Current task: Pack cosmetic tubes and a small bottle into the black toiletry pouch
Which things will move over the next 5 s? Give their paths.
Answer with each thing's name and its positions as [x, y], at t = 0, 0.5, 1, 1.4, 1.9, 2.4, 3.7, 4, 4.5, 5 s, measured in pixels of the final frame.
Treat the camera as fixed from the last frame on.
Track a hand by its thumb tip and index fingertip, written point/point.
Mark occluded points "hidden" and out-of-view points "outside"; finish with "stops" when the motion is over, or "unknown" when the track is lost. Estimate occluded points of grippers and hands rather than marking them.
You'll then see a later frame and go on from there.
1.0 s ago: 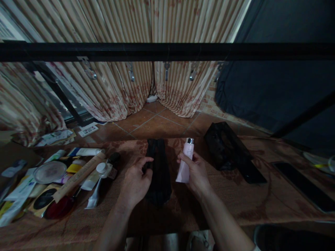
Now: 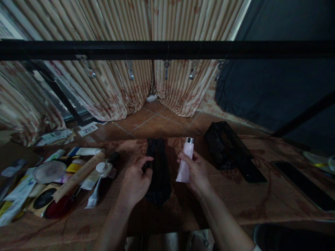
pale pink cosmetic tube: [186, 160] [186, 161] [186, 161] [186, 161] [186, 161] [191, 160] [194, 155] [194, 154] [191, 155] [188, 153]
right hand: [179, 152]/[183, 153] [179, 152]/[183, 153] [179, 152]/[183, 153] [179, 152]/[183, 153] [181, 151]/[183, 153] [181, 152]/[187, 153] [199, 145]/[194, 151] [187, 149]/[193, 152] [186, 155]/[191, 153] [182, 159]/[187, 149]

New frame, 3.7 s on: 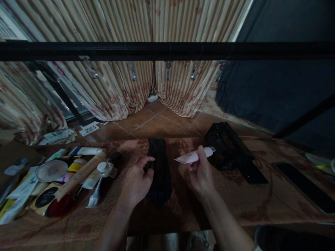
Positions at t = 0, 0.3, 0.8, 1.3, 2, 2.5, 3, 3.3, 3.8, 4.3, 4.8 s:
pale pink cosmetic tube: [195, 155] [195, 155] [192, 156] [189, 154] [187, 153] [189, 155] [188, 156] stops
right hand: [200, 146]/[195, 152] [188, 150]/[194, 153] [187, 155]/[192, 154] [183, 159]/[188, 150] [180, 162]/[185, 149] [184, 163]/[186, 153] [184, 163]/[185, 154] [183, 161]/[186, 154] [182, 160]/[185, 154] [182, 160]/[185, 155] [181, 158]/[185, 155]

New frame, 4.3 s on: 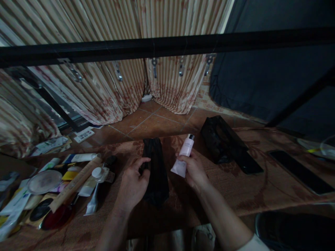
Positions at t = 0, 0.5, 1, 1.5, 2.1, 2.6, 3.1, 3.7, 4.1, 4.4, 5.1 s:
right hand: [178, 158]/[181, 152] [176, 156]/[180, 152] [173, 153]/[180, 152] [178, 150]/[181, 151] stops

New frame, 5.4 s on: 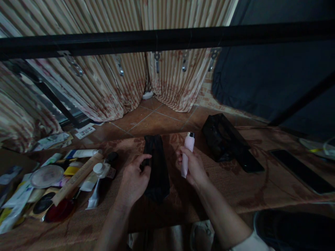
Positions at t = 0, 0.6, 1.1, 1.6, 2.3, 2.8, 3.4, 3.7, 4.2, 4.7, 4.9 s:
pale pink cosmetic tube: [187, 155] [185, 154] [180, 154] [179, 149] [160, 161] [149, 170] hidden hidden hidden hidden hidden
small white-capped bottle of red liquid: [104, 170] [104, 170] [104, 170] [104, 170] [104, 170] [104, 170] [104, 170] [102, 168] [108, 163] [122, 169] [115, 164]
black mesh toiletry pouch: [157, 169] [157, 169] [156, 169] [155, 169] [152, 176] [153, 175] [147, 177] [145, 179] stops
left hand: [146, 167]/[152, 158] [146, 167]/[152, 158] [146, 166]/[152, 157] [146, 167]/[152, 157] [144, 168]/[151, 157] [143, 169]/[150, 159] [136, 162]/[136, 151] [104, 166]/[97, 160] [96, 158]/[100, 157] [111, 160]/[112, 160] [114, 164]/[107, 158]
right hand: [180, 147]/[181, 150] [181, 145]/[180, 148] [180, 151]/[180, 147] [179, 146]/[184, 141] [155, 162]/[165, 141] [157, 159]/[162, 154] [162, 157]/[168, 147] [168, 152]/[172, 147] [170, 151]/[173, 146] [169, 152]/[171, 148] [168, 151]/[170, 148]

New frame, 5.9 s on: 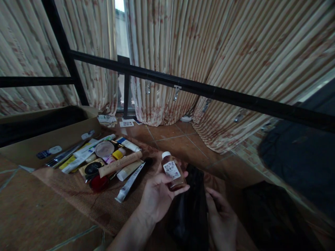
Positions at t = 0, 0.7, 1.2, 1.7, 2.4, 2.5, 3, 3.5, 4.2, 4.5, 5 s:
small white-capped bottle of red liquid: [172, 172] [186, 177] [184, 175] [187, 178] [172, 175] [173, 176] [166, 173] [164, 172] [173, 175] stops
left hand: [172, 176]/[173, 162] [193, 190]/[190, 168] [192, 188]/[187, 167] [193, 189]/[190, 165] [180, 173]/[176, 171] [179, 175]/[176, 171] [161, 166]/[174, 165] [162, 166]/[175, 162] [166, 169]/[186, 168] [167, 163]/[188, 169] [166, 161]/[189, 168]

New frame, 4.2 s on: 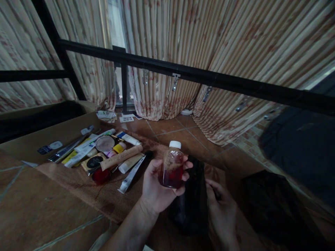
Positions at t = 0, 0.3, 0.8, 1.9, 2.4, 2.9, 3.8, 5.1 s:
left hand: [165, 160]/[185, 158] [167, 154]/[188, 160] [166, 153]/[188, 159] [165, 154]/[188, 159] [165, 154]/[188, 160] [165, 154]/[188, 160] [165, 154]/[185, 159] [177, 160]/[184, 164]

